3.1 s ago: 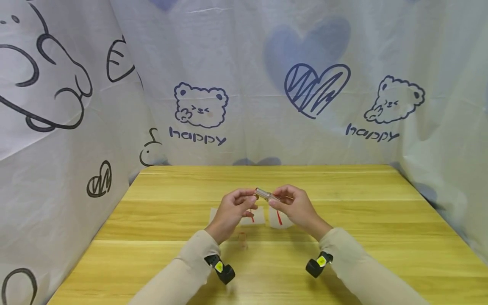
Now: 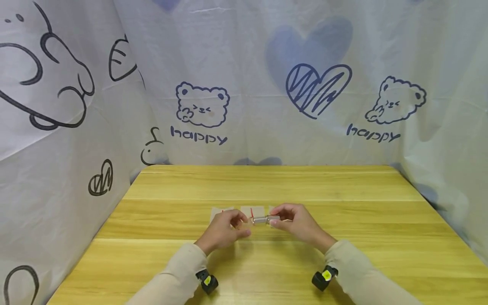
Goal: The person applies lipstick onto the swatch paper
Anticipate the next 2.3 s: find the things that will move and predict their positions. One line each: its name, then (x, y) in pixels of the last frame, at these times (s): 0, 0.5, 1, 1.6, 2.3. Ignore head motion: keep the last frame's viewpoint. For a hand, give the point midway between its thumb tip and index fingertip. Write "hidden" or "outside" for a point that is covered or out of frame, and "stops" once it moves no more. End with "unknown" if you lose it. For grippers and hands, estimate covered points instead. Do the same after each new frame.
clear lipstick cap: (244, 223) (249, 223) (253, 224) (253, 224) (264, 214)
left hand: (247, 224) (253, 221) (255, 222) (255, 224) (248, 211)

